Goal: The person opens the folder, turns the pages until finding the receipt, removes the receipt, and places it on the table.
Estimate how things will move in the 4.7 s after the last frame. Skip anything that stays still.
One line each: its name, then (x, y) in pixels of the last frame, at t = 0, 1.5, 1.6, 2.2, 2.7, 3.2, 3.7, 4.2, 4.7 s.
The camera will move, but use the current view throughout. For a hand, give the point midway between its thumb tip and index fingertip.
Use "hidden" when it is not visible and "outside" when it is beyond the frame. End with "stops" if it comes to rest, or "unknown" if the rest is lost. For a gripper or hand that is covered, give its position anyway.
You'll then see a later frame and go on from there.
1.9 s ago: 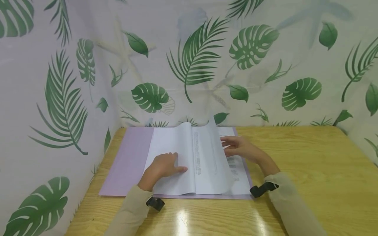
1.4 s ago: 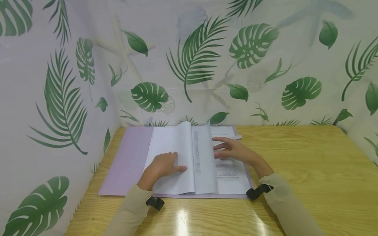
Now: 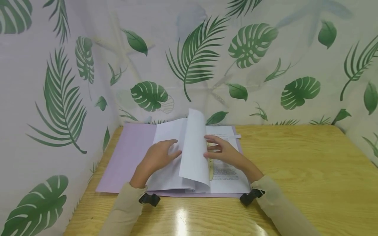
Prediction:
white printed page: (194, 148) (188, 154) (186, 155) (175, 154) (173, 154) (172, 155) (170, 156) stops
yellow paper receipt: (211, 164) (211, 164) (211, 164) (211, 164) (211, 164) (211, 164) (211, 164) (211, 164) (203, 163)
left hand: (186, 144) (197, 149) (198, 149) (196, 150) (193, 150) (195, 153) (193, 155) (192, 156) (191, 157)
right hand: (209, 143) (207, 144) (207, 144) (206, 146) (212, 140) (216, 133) (212, 134) (211, 137) (209, 139)

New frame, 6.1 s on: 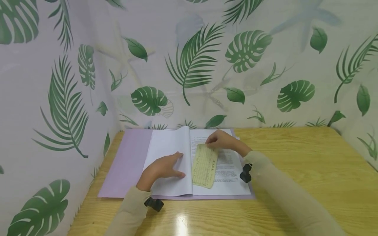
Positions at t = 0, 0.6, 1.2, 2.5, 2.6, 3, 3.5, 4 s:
yellow paper receipt: (205, 166) (208, 161) (215, 153) (266, 142) (267, 143) (268, 145) (270, 148) (271, 151)
right hand: (211, 144) (217, 137) (230, 132) (283, 135) (285, 135) (285, 137) (283, 140) (288, 145)

